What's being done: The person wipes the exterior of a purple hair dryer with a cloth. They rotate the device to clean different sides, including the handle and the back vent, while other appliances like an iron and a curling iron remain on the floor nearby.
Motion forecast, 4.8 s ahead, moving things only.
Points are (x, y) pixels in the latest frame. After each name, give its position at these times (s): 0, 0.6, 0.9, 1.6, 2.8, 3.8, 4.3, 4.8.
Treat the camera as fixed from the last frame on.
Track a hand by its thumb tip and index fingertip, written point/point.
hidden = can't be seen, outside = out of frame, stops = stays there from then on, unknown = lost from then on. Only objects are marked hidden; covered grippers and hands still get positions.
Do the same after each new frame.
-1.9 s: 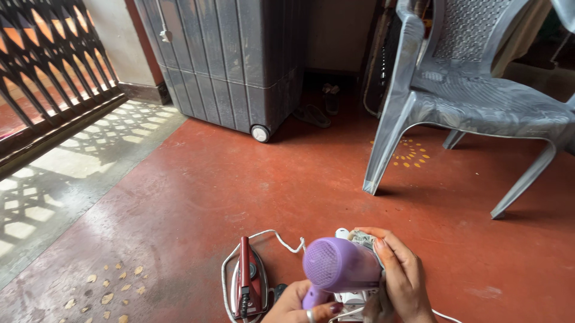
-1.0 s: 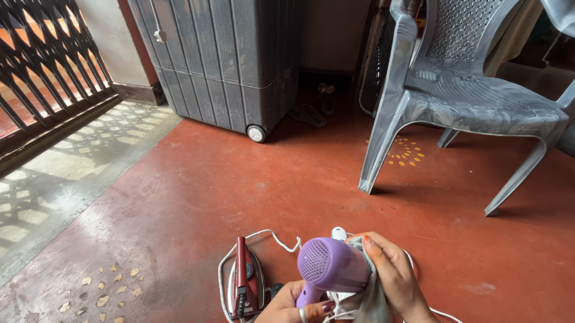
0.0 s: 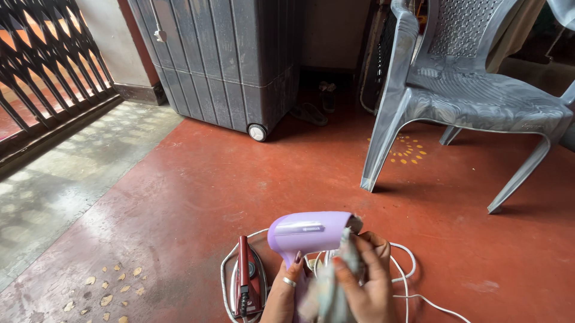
purple hair dryer with white cord: (304, 235) (300, 233) (304, 235) (302, 233) (334, 265) (300, 230) (328, 240) (274, 226)
pale grey-green cloth: (335, 283) (339, 274) (342, 276) (355, 262) (364, 277) (349, 257) (341, 307) hidden
left hand: (298, 250)/(306, 247) (292, 254)/(302, 258) (295, 256)/(306, 257) (300, 256)/(305, 249) (338, 298)/(340, 273) (299, 262)/(301, 242) (309, 274)/(311, 245) (282, 259)/(278, 233)
right hand: (341, 262)/(351, 239) (336, 265)/(344, 241) (341, 262)/(358, 235) (352, 257)/(371, 228) (359, 249)/(355, 248) (349, 254)/(356, 231) (330, 271)/(316, 254) (294, 294)/(294, 272)

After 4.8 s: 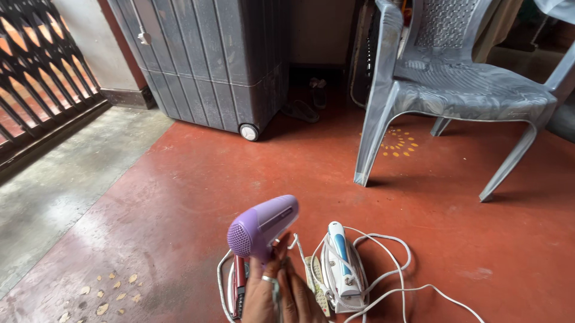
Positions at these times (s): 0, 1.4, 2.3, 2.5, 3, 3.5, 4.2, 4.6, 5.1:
purple hair dryer with white cord: (263, 227) (141, 248) (300, 246) (302, 248) (305, 249) (294, 241) (216, 230) (274, 238) (245, 233)
pale grey-green cloth: hidden (330, 305) (347, 253) (351, 259) (354, 262) (341, 271) (370, 261) (322, 269) (312, 282)
left hand: (272, 259)/(268, 234) (175, 256)/(175, 247) (336, 311)/(332, 287) (342, 317)/(331, 294) (343, 320)/(334, 299) (325, 308)/(323, 286) (260, 274)/(252, 247) (306, 290)/(292, 247) (271, 257)/(277, 259)
right hand: (286, 293)/(284, 271) outside/(314, 307) (334, 264)/(336, 239) (333, 264)/(336, 249) (342, 261)/(344, 252) (332, 276)/(334, 263) (364, 238)/(352, 232) (313, 277)/(315, 255) (307, 298)/(307, 290)

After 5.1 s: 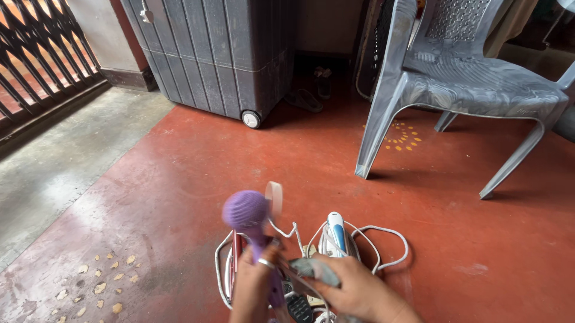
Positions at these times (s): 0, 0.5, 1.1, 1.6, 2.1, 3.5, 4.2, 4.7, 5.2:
purple hair dryer with white cord: (249, 219) (133, 237) (270, 231) (157, 225) (113, 228) (94, 229) (263, 223) (309, 270) (333, 262)
pale grey-green cloth: (316, 271) (412, 264) (321, 258) (370, 270) (401, 246) (382, 275) (375, 322) (316, 245) (359, 232)
left hand: (275, 244)/(280, 246) (166, 233)/(170, 230) (303, 262)/(301, 244) (191, 232)/(198, 232) (178, 235)/(172, 230) (137, 237)/(146, 233) (286, 253)/(290, 248) (329, 289)/(333, 268) (341, 308)/(345, 293)
right hand: (310, 286)/(310, 278) (398, 249)/(385, 242) (322, 270)/(319, 241) (351, 270)/(343, 256) (385, 240)/(382, 233) (373, 270)/(372, 261) (356, 285)/(365, 278) (318, 253)/(322, 222) (356, 230)/(342, 225)

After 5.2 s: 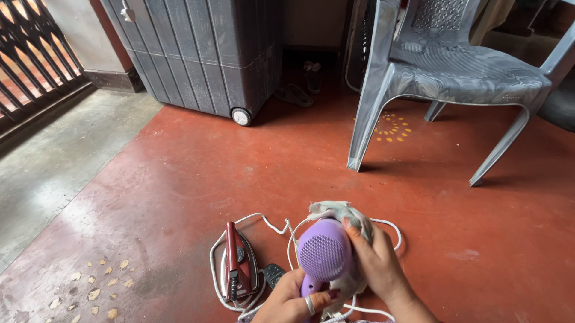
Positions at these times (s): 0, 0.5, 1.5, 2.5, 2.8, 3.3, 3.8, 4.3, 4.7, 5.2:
purple hair dryer with white cord: (323, 253) (320, 268) (478, 156) (274, 315) (278, 292) (372, 177) (308, 248) (307, 211) (400, 165) (284, 285)
pale grey-green cloth: (347, 223) (357, 246) (495, 221) (321, 298) (345, 270) (427, 208) (360, 245) (383, 235) (441, 211) (342, 267)
left hand: (331, 298)/(336, 283) (315, 314)/(326, 290) (272, 254)/(275, 257) (295, 297)/(282, 254) (274, 249)/(284, 244) (322, 295)/(326, 288) (236, 241)/(236, 233) (311, 269)/(311, 253) (329, 301)/(334, 289) (240, 239)/(244, 229)
right hand: (344, 221)/(330, 216) (344, 298)/(322, 237) (485, 188)/(506, 177) outside/(293, 287) (338, 315)/(317, 248) (389, 217)/(418, 169) (342, 274)/(336, 220) (355, 250)/(356, 204) (401, 203)/(439, 169) (332, 309)/(312, 251)

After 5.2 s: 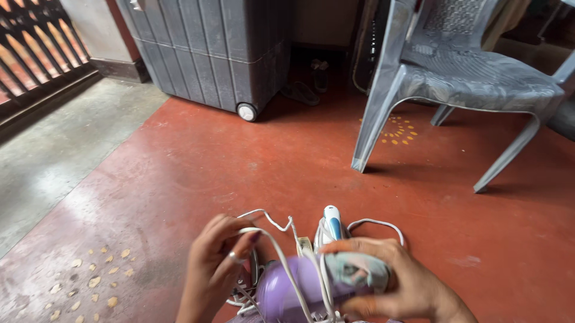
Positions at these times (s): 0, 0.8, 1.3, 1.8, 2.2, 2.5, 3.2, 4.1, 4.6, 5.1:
purple hair dryer with white cord: (298, 285) (367, 196) (297, 303) (399, 168) (341, 235) (295, 304) (325, 209) (323, 240) (317, 240) (304, 242)
pale grey-green cloth: (357, 271) (413, 221) (373, 283) (458, 226) (399, 246) (372, 288) (397, 241) (372, 257) (371, 237) (346, 251)
left hand: (255, 237)/(258, 227) (315, 280)/(318, 266) (266, 241)/(268, 246) (348, 282)/(348, 289) (285, 249)/(271, 247) (268, 248)/(267, 244) (268, 249)/(305, 234) (310, 278)/(328, 270) (308, 274)/(300, 237) (318, 269)/(303, 237)
right hand: (346, 312)/(327, 253) (383, 232)/(405, 187) (357, 319)/(331, 257) (407, 219)/(443, 186) (376, 268)/(379, 212) (354, 321)/(336, 258) (365, 249)/(374, 202) (395, 209)/(365, 209) (326, 261)/(360, 210) (344, 253)/(343, 218)

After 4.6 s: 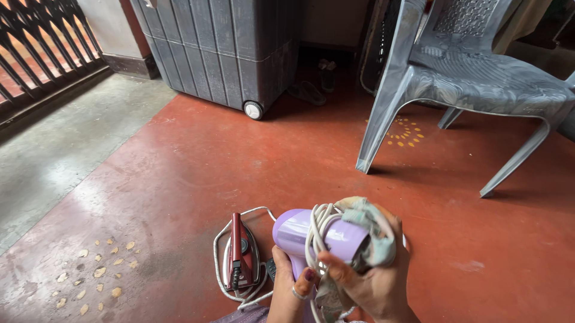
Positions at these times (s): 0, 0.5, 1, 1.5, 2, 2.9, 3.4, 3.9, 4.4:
purple hair dryer with white cord: (314, 237) (302, 239) (308, 245) (273, 238) (271, 239) (277, 227) (291, 222) (300, 222) (260, 217)
pale grey-green cloth: (368, 235) (343, 248) (350, 263) (297, 267) (314, 256) (293, 297) (306, 282) (305, 283) (330, 242)
left hand: (305, 270)/(298, 234) (315, 266)/(301, 234) (280, 250)/(307, 232) (283, 267)/(294, 246) (236, 250)/(276, 223) (249, 246)/(286, 236) (270, 250)/(285, 225) (291, 267)/(300, 238) (246, 240)/(289, 227)
right hand: (323, 258)/(358, 208) (341, 250)/(341, 216) (353, 229)/(344, 208) (319, 250)/(316, 216) (341, 241)/(331, 222) (269, 300)/(274, 276) (284, 281)/(288, 269) (288, 274)/(288, 251) (359, 226)/(351, 219)

